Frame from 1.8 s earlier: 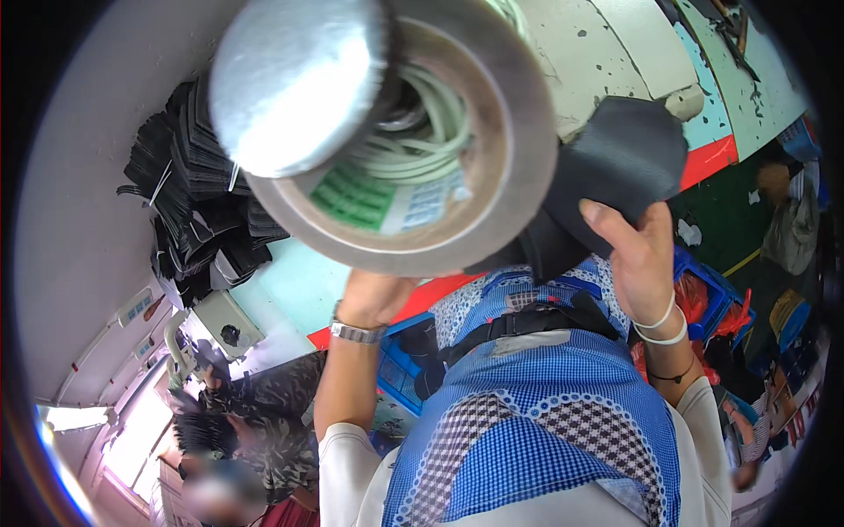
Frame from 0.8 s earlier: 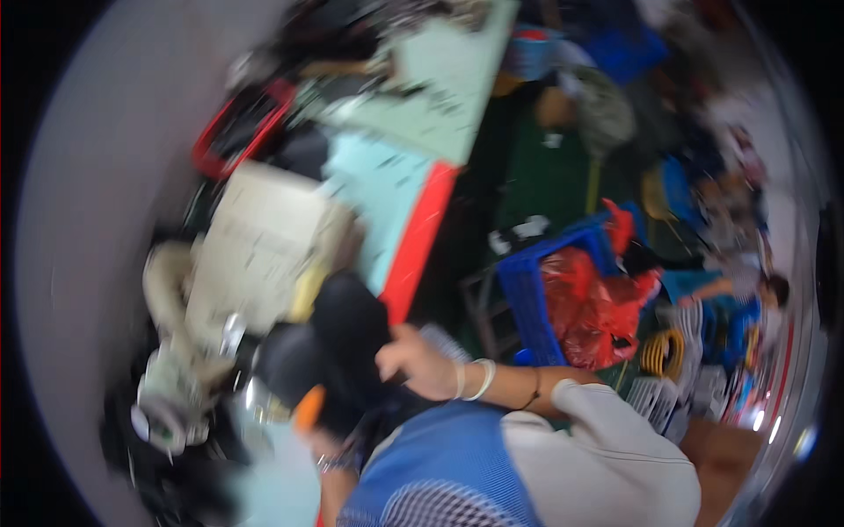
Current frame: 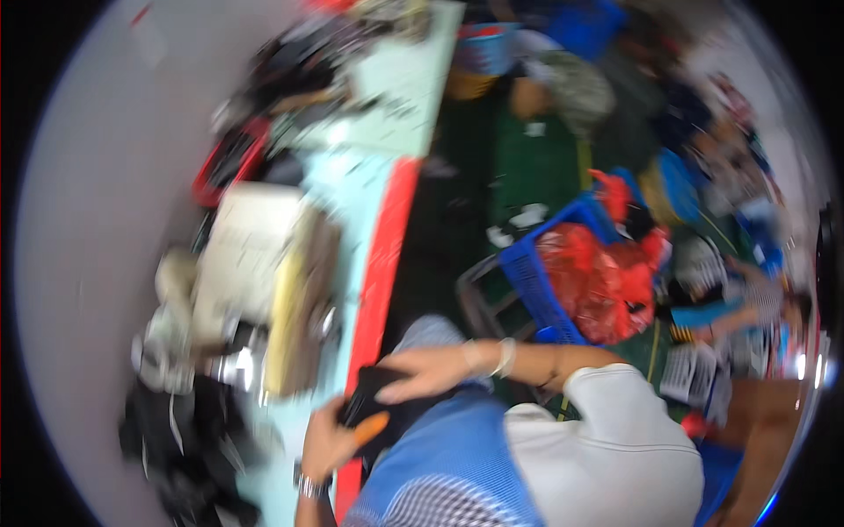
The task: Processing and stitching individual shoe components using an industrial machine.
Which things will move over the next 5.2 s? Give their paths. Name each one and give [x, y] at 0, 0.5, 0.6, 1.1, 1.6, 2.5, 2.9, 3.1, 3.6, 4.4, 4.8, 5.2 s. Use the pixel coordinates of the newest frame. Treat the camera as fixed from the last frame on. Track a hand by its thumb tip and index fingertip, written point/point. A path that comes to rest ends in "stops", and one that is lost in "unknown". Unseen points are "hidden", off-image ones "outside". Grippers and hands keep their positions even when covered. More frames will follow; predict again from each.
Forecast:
stack of black shoe pieces: [382, 402] [342, 418] [340, 413] [333, 373] [279, 426] [295, 375] [289, 376] [308, 394] hidden hidden [283, 425] [310, 417]
left hand: [382, 419]/[362, 407] [321, 449]/[306, 407] [334, 445]/[310, 408] [324, 385]/[303, 357] [255, 388]/[248, 373] [285, 410]/[279, 404] [281, 389]/[251, 372] [281, 390]/[254, 376] [280, 424]/[258, 411] [283, 414]/[269, 399] [249, 406]/[266, 411] [303, 432]/[308, 420]
right hand: [386, 402]/[368, 380] [363, 413]/[329, 380] [362, 406]/[329, 377] [302, 340]/[307, 356] [282, 305]/[275, 311] [279, 330]/[270, 332] [282, 336]/[273, 332] [303, 320]/[291, 321] [279, 326]/[264, 325] [255, 243]/[246, 237] [266, 283]/[262, 275] [275, 243]/[251, 216]

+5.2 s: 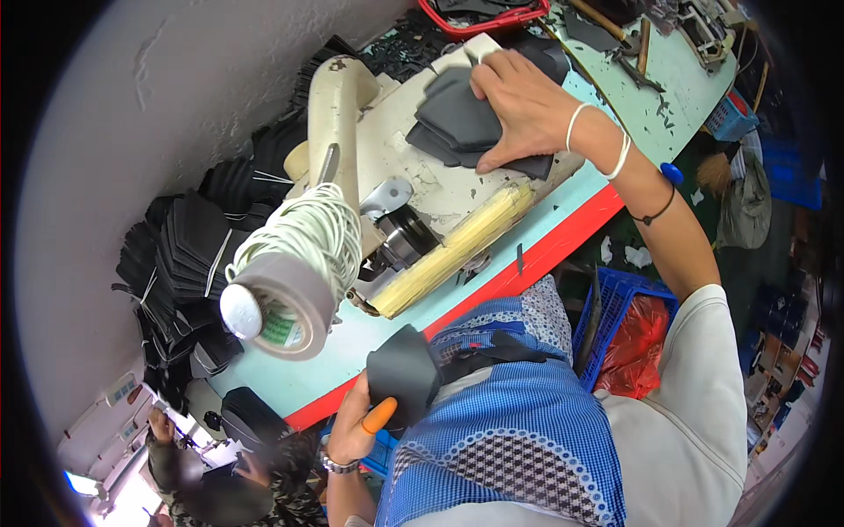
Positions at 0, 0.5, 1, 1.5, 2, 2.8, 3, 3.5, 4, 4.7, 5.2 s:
stack of black shoe pieces: [402, 373] [420, 343] [400, 355] hidden hidden [383, 320] [396, 308] [398, 303] [400, 299] [502, 122] [469, 108]
left hand: [391, 394]/[391, 365] [394, 341]/[396, 307] [367, 292]/[368, 284] [369, 296]/[364, 288] [351, 269]/[359, 265] [343, 299]/[345, 294] [385, 282]/[364, 269] [353, 299]/[339, 284] [360, 289]/[353, 278] [377, 294]/[373, 299] [448, 164]/[460, 158]
right hand: [490, 145]/[484, 91] [440, 340]/[433, 299] [426, 243]/[407, 220] [436, 262]/[427, 251] [453, 270]/[447, 262] [479, 261]/[468, 248] [453, 269]/[441, 259] [449, 257]/[435, 247] [431, 252]/[428, 235] [464, 245]/[474, 233] [508, 149]/[471, 72]

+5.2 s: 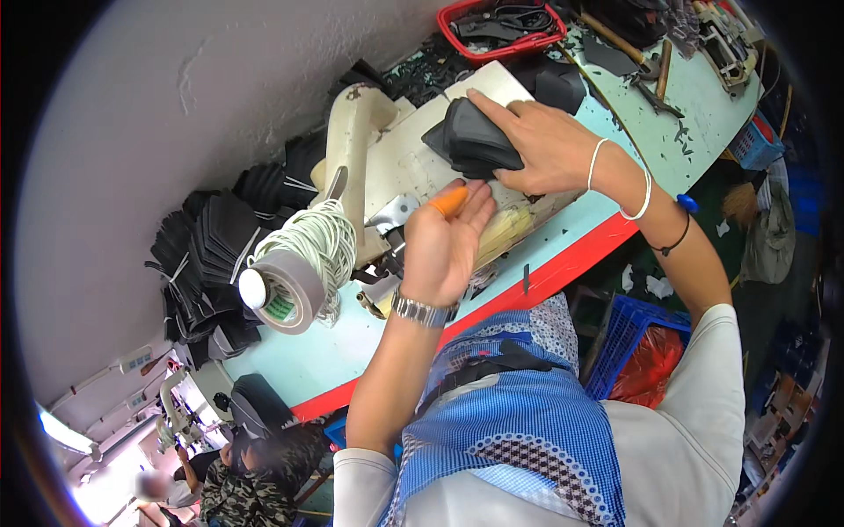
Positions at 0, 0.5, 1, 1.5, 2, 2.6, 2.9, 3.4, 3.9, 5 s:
stack of black shoe pieces: [477, 134] [554, 314] [455, 404] [560, 413] [557, 260] [629, 376] [575, 308] [595, 350] [477, 445] [418, 452]
white rubber band: hidden hidden hidden hidden hidden [567, 350] [558, 328] [565, 378] [569, 418] hidden
left hand: [454, 186]/[469, 180] [525, 343]/[533, 338] [377, 405]/[380, 348] [526, 388]/[536, 338] [596, 375]/[597, 359] [453, 312]/[432, 274] [530, 344]/[511, 289] [512, 396]/[519, 323] [455, 465]/[495, 425] [416, 459]/[422, 457]
right hand: [513, 174]/[480, 100] [552, 327]/[544, 306] [455, 424]/[446, 361] [563, 436]/[526, 392] [534, 301]/[545, 244] [616, 413]/[597, 350] [578, 371]/[599, 275] [603, 396]/[647, 367] [635, 380]/[640, 367] [661, 340]/[673, 340]

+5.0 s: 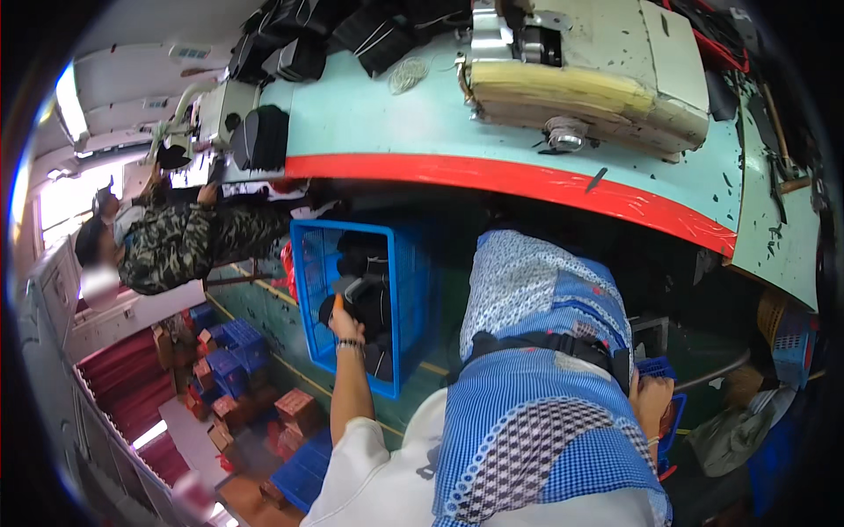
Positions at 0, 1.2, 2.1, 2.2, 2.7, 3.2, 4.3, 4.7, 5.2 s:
thick stack of black shoe pieces: [376, 37] hidden [425, 206] [424, 209] [204, 206] [279, 237] [284, 144] stops
white rubber band: [373, 37] hidden hidden hidden [291, 244] [332, 279] hidden hidden hidden
left hand: [344, 296]/[349, 302] [341, 54]/[349, 54] [588, 239]/[596, 247] [597, 257]/[604, 265] [369, 173]/[444, 171] [302, 289]/[422, 269] [325, 161]/[340, 153] [329, 143]/[340, 143] [346, 141]/[328, 129]
right hand: [636, 369]/[643, 381] [381, 148]/[414, 128] [356, 237]/[366, 243] [342, 234]/[360, 237] [324, 298]/[322, 322] [385, 402]/[426, 416] [358, 160]/[376, 160] [372, 152]/[374, 162] [370, 154]/[383, 174]

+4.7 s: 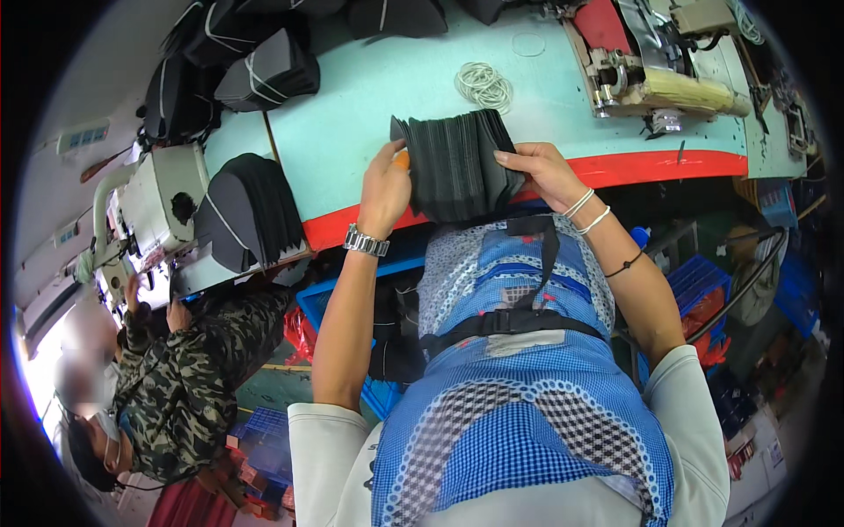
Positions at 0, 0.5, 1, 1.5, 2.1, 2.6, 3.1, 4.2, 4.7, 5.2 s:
thick stack of black shoe pieces: [455, 165] [452, 166] [419, 165] [413, 167] [403, 179] [397, 176] [399, 174] [427, 194] [425, 184] [436, 171]
left hand: [400, 153]/[404, 149] [448, 144]/[395, 132] [439, 162]/[357, 151] [417, 158]/[380, 160] [394, 171]/[369, 173] [411, 168]/[365, 180] [417, 165]/[371, 178] [398, 168]/[423, 162] [418, 167]/[421, 150] [437, 151]/[445, 135]
right hand: [496, 153]/[495, 166] [490, 157]/[508, 179] [484, 167]/[506, 139] [439, 183]/[466, 159] [420, 186]/[434, 156] [428, 178]/[441, 180] [435, 181]/[463, 166] [440, 167]/[439, 178] [449, 178]/[473, 184] [460, 194]/[469, 164]

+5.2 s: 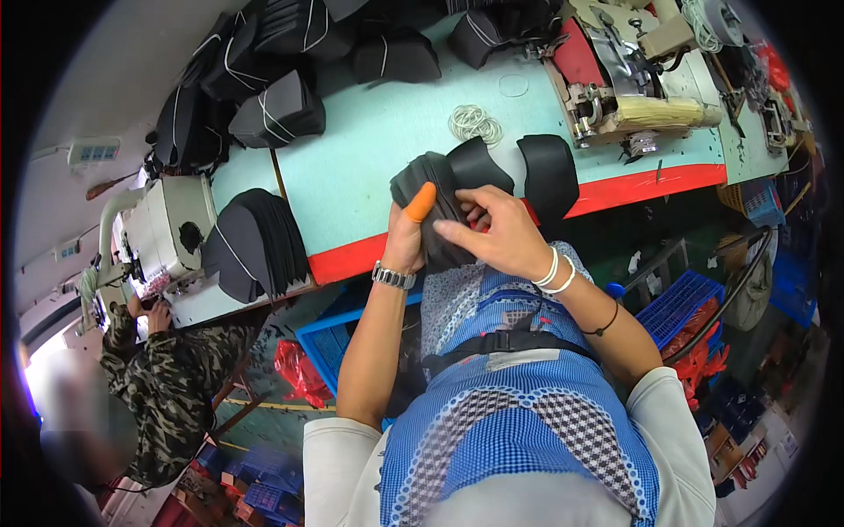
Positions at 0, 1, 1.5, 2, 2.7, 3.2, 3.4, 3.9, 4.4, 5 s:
thick stack of black shoe pieces: [433, 208] [424, 222] [429, 219] [444, 218] [481, 182] [456, 178] [410, 191] [561, 198] [631, 194] [704, 191]
small pile of black shoe pieces: [549, 175] [546, 182] [555, 176] [555, 176] [550, 174] [526, 160] [538, 156] hidden hidden [701, 132]
left hand: [433, 190]/[439, 175] [425, 200]/[448, 187] [424, 189]/[438, 188] [424, 180]/[448, 180] [477, 182]/[471, 175] [460, 173]/[454, 167] [407, 193]/[403, 175] [516, 173]/[508, 133] [597, 153]/[595, 137] [715, 167]/[708, 144]
right hand: [455, 227]/[462, 201] [549, 178]/[554, 165] [489, 199]/[491, 173] [451, 222]/[454, 227] [560, 179]/[585, 172] [539, 163]/[539, 181] [532, 177]/[554, 162] [585, 214]/[568, 200] [694, 228]/[668, 193] [707, 193]/[674, 190]

